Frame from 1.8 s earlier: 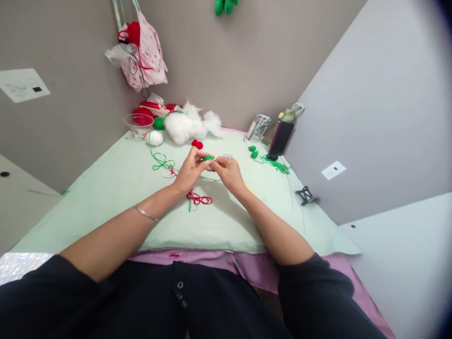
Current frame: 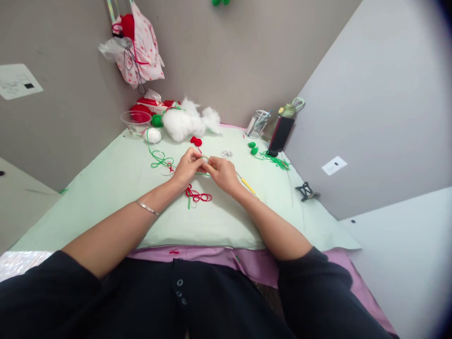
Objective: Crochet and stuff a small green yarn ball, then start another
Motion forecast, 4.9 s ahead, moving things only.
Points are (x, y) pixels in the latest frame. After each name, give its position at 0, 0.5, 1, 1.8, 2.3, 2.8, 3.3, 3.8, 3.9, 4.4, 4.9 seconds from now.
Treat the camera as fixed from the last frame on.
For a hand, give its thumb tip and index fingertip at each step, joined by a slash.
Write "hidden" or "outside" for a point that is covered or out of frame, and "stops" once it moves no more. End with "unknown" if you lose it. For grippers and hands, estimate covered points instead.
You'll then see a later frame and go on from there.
small green crochet ball: (205, 161) (206, 163) (204, 159) (204, 159) (206, 158) (203, 159) (196, 151) (203, 158) (204, 159) (203, 158) (205, 156)
yellow crochet hook: (248, 186) (248, 186) (248, 186) (248, 186) (248, 186) (248, 186) (248, 186) (222, 166) (220, 167) (223, 177) (218, 170)
left hand: (208, 161)/(200, 158) (209, 160)/(199, 157) (207, 163)/(202, 158) (209, 160)/(201, 157) (209, 160)/(202, 157) (207, 158)/(203, 156) (200, 154)/(197, 148) (206, 162)/(201, 154) (208, 163)/(202, 156) (205, 163)/(203, 155) (207, 159)/(202, 154)
right hand: (204, 165)/(208, 172) (208, 163)/(209, 171) (206, 159)/(208, 171) (206, 158)/(207, 170) (206, 161)/(208, 171) (206, 165)/(203, 169) (245, 181)/(243, 181) (222, 159)/(221, 160) (216, 163)/(214, 164) (213, 169)/(212, 171) (211, 164)/(210, 168)

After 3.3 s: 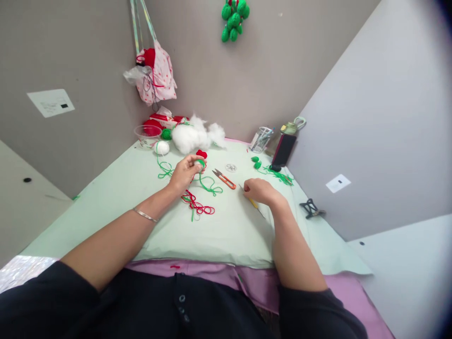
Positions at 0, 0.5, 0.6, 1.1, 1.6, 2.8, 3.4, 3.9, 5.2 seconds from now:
small green crochet ball: (201, 164) (208, 170) (209, 172) (208, 171) (210, 169) (205, 166) (208, 170) (213, 169) (205, 166)
yellow crochet hook: (251, 200) (227, 180) (224, 182) (227, 191) (222, 184) (234, 192) (232, 191) (230, 191) (230, 195)
left hand: (205, 167)/(203, 161) (211, 174)/(206, 167) (212, 176)/(207, 169) (209, 176)/(208, 168) (212, 172)/(208, 167) (206, 169)/(210, 161) (208, 174)/(214, 166) (214, 171)/(218, 166) (209, 170)/(207, 164)
right hand: (249, 195)/(246, 195) (227, 172)/(225, 174) (221, 176)/(219, 178) (217, 182)/(216, 184) (215, 177)/(214, 181) (219, 180)/(210, 181) (218, 180)/(212, 182) (219, 179)/(212, 180) (214, 183)/(204, 185)

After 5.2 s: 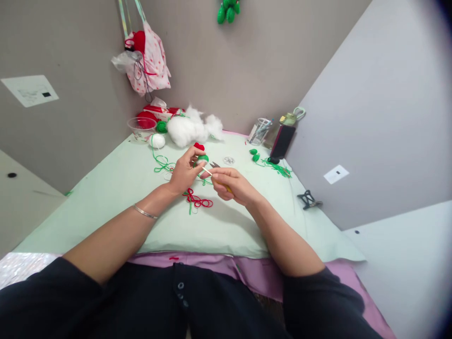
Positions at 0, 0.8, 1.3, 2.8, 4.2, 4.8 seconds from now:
small green crochet ball: (203, 159) (205, 162) (205, 162) (206, 158) (212, 166) (211, 166)
yellow crochet hook: (227, 187) (227, 185) (228, 184) hidden hidden (248, 181)
left hand: (206, 163)/(205, 157) (204, 168)/(208, 160) (205, 168)/(209, 161) (209, 160)/(208, 154) (217, 168)/(211, 163) (213, 167)/(206, 164)
right hand: (211, 176)/(202, 178) (214, 174)/(207, 177) (214, 172)/(209, 176) (220, 170)/(217, 161) (213, 168)/(219, 176) (212, 173)/(212, 178)

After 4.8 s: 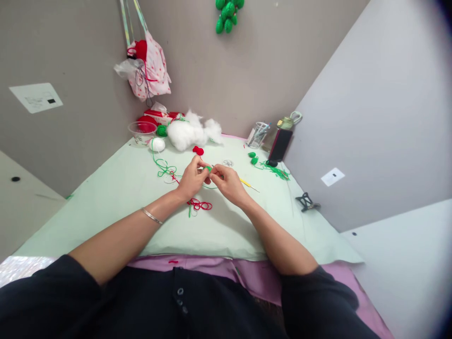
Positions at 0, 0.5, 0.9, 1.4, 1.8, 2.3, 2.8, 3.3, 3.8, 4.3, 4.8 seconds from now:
left hand: (212, 171)/(205, 167) (216, 170)/(205, 167) (212, 171)/(202, 168) (216, 172)/(213, 169) (212, 171)/(206, 166) (213, 170)/(207, 166) (209, 170)/(205, 165) (210, 171)/(204, 168) (213, 167)/(213, 161) (211, 168)/(202, 164) (211, 169)/(202, 164)
right hand: (210, 176)/(211, 181) (214, 173)/(215, 178) (210, 178)/(211, 180) (213, 171)/(215, 177) (210, 175)/(211, 179) (211, 170)/(216, 177) (208, 176)/(206, 180) (209, 174)/(214, 174) (210, 167)/(214, 178) (208, 167)/(207, 180) (207, 174)/(205, 181)

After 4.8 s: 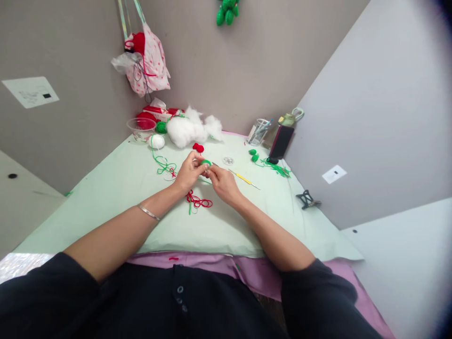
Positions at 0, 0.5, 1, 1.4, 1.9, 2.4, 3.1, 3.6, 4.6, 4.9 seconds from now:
yellow crochet hook: (243, 179) (243, 179) (243, 179) (243, 179) (238, 174) (224, 174) (221, 182) (222, 183) (216, 179) (216, 173)
left hand: (211, 166)/(203, 161) (211, 166)/(205, 161) (211, 166)/(209, 163) (209, 167)/(205, 162) (205, 161)/(203, 154) (205, 164)/(203, 161) (207, 166)/(204, 162) (207, 167)/(205, 162) (209, 167)/(209, 165) (207, 164)/(208, 154)
right hand: (208, 171)/(205, 178) (209, 161)/(209, 179) (210, 165)/(211, 180) (204, 175)/(199, 181) (243, 178)/(237, 174) (221, 168)/(214, 166) (211, 172)/(207, 175) (210, 170)/(206, 175) (205, 175)/(209, 180) (211, 170)/(211, 177)

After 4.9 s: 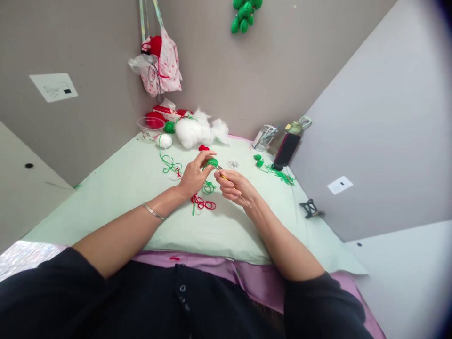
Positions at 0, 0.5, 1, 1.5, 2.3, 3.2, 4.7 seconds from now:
small green crochet ball: (212, 163) (215, 169) (218, 171) (213, 167) (213, 169) (205, 159) (216, 167)
yellow crochet hook: (225, 176) (225, 173) (229, 171) (227, 170) (234, 189) (224, 205) (233, 186)
left hand: (213, 166)/(215, 156) (217, 171)/(215, 169) (222, 168)/(220, 170) (216, 168)/(209, 165) (218, 172)/(216, 165) (209, 162)/(212, 157) (221, 167)/(219, 165)
right hand: (218, 172)/(217, 179) (211, 176)/(218, 175) (216, 170)/(223, 174) (223, 165)/(217, 174) (220, 175)/(217, 181) (205, 193)/(200, 203) (216, 166)/(223, 177)

